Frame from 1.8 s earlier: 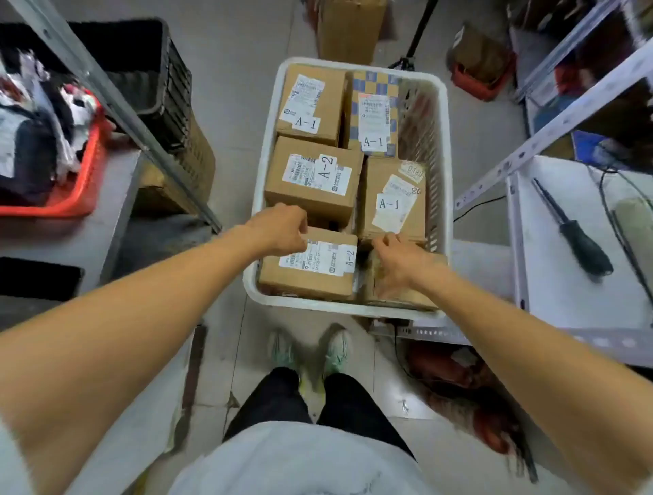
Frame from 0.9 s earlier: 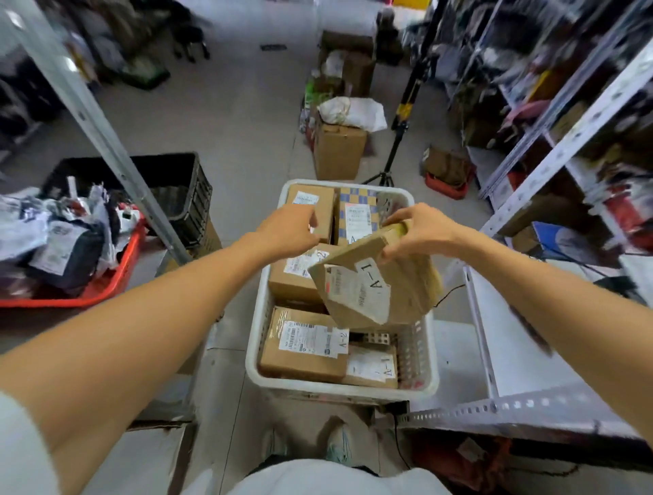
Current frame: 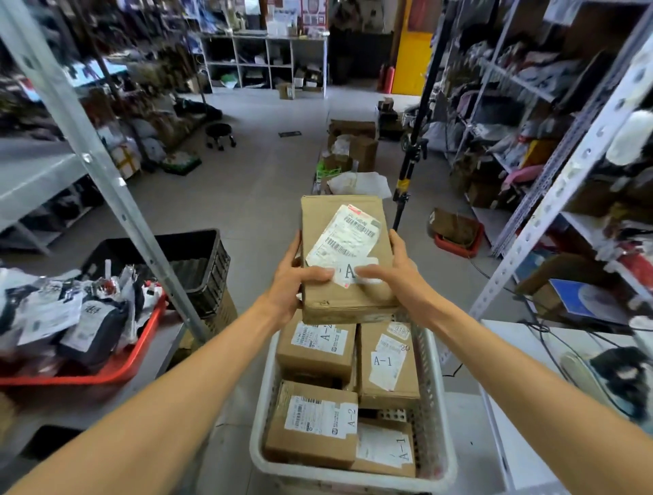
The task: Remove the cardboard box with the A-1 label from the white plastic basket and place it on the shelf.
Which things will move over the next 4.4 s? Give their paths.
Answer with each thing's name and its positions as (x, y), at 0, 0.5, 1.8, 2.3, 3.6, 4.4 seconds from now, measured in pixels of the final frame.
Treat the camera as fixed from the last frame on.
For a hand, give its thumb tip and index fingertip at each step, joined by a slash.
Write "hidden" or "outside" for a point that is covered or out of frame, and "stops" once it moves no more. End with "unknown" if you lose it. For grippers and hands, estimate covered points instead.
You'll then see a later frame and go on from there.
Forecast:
A-1 cardboard box with red-marked shipping label: (346, 257) (364, 276) outside hidden hidden hidden
left hand: (335, 278)/(315, 235) (351, 298)/(325, 227) unknown
right hand: (354, 274)/(382, 233) (360, 290)/(402, 246) unknown

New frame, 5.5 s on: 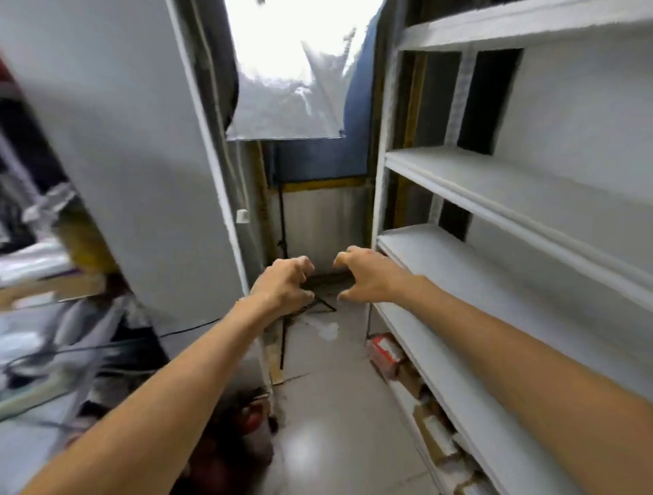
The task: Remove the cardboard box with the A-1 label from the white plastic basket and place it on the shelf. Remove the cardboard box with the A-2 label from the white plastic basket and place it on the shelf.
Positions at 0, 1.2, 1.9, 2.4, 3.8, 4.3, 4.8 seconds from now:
left hand: (312, 295)/(314, 271) outside outside outside unknown
right hand: (335, 297)/(334, 264) outside outside outside outside outside outside/(181, 387)

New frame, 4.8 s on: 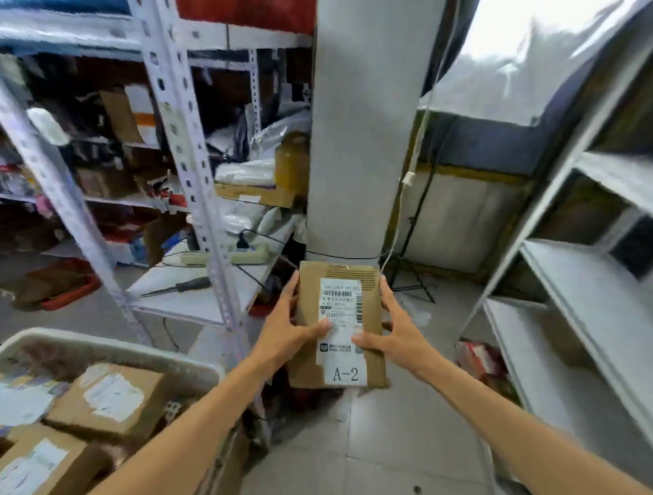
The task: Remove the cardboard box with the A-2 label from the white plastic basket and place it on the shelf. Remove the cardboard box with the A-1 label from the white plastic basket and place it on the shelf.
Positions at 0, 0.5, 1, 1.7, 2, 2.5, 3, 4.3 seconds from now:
taped A-2 cardboard box: (339, 325) (592, 384) outside outside outside hidden outside hidden
left hand: (337, 323)/(300, 269) (585, 366)/(573, 295) outside outside outside outside outside (266, 333)/(258, 315)
right hand: (351, 340)/(379, 275) (606, 405)/outside unknown

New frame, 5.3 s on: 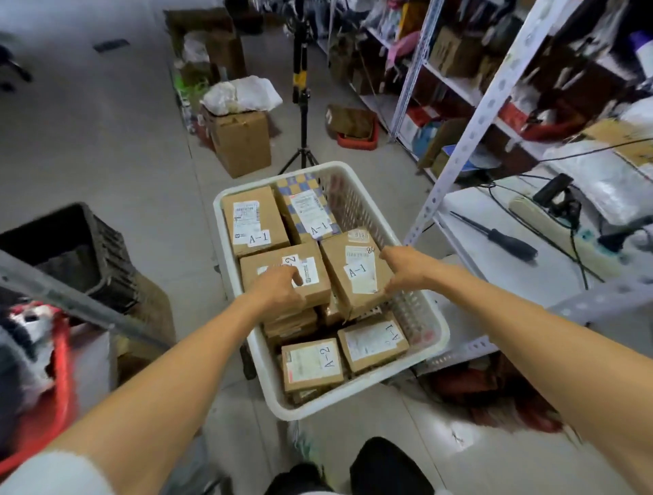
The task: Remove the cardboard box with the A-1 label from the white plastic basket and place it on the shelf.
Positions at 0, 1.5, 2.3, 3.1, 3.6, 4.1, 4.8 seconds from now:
A-1 cardboard box with 0180 sticker: (356, 268) (367, 252) (319, 148) (453, 365) outside hidden hidden
left hand: (303, 299)/(301, 281) (369, 283)/(327, 237) (303, 187)/(260, 97) (435, 420)/(385, 295) outside unknown
right hand: (383, 287)/(379, 255) (378, 273)/(381, 244) (337, 179)/(355, 112) (462, 405)/(509, 287) outside unknown

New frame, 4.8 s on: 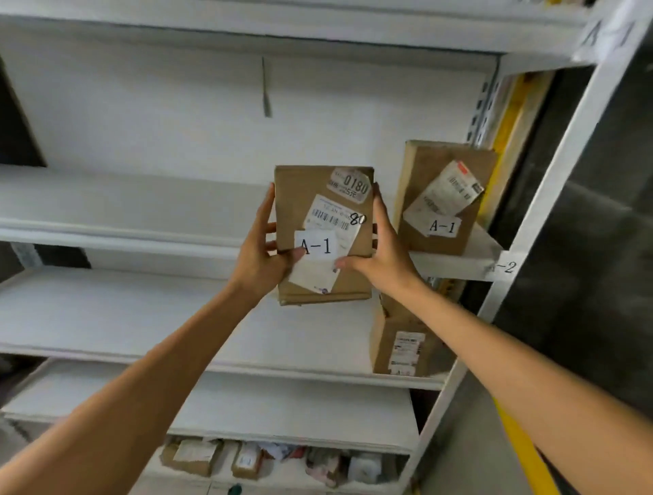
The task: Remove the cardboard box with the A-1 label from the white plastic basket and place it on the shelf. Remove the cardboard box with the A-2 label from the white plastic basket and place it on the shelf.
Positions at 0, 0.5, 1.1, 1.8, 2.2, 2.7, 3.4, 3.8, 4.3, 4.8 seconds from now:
A-1 cardboard box with 0180 sticker: (324, 234) (348, 186) (355, 185) (358, 184) (352, 189) hidden hidden hidden hidden hidden
left hand: (297, 251)/(271, 188) (324, 202)/(298, 140) (331, 208)/(314, 152) (332, 216)/(312, 165) (190, 256)/(196, 235) outside unknown
right hand: (336, 264)/(376, 190) (354, 217)/(393, 153) (367, 212)/(392, 161) (347, 228)/(367, 182) (225, 267)/(215, 224) outside unknown

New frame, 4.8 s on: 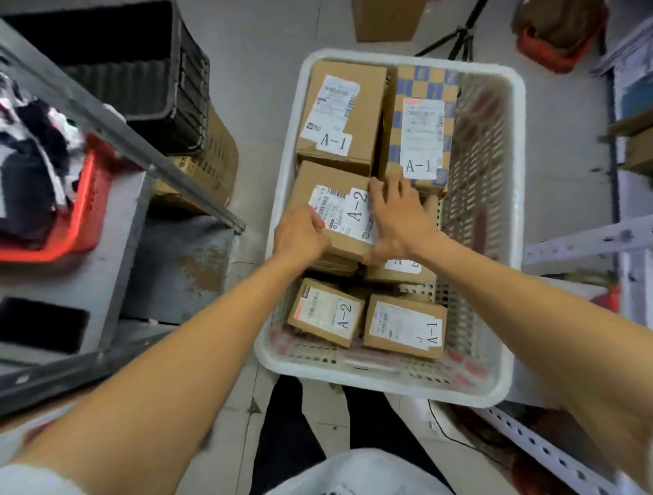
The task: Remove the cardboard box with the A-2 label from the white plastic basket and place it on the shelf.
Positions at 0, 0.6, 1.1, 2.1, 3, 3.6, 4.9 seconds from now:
A-2 cardboard box with large central tag: (335, 211) (344, 245) (349, 244) (617, 112) outside hidden hidden
left hand: (322, 238)/(320, 226) (328, 258)/(295, 210) (337, 272)/(311, 207) (525, 242)/outside unknown
right hand: (360, 262)/(376, 184) (354, 265)/(378, 209) (353, 272)/(380, 208) unknown

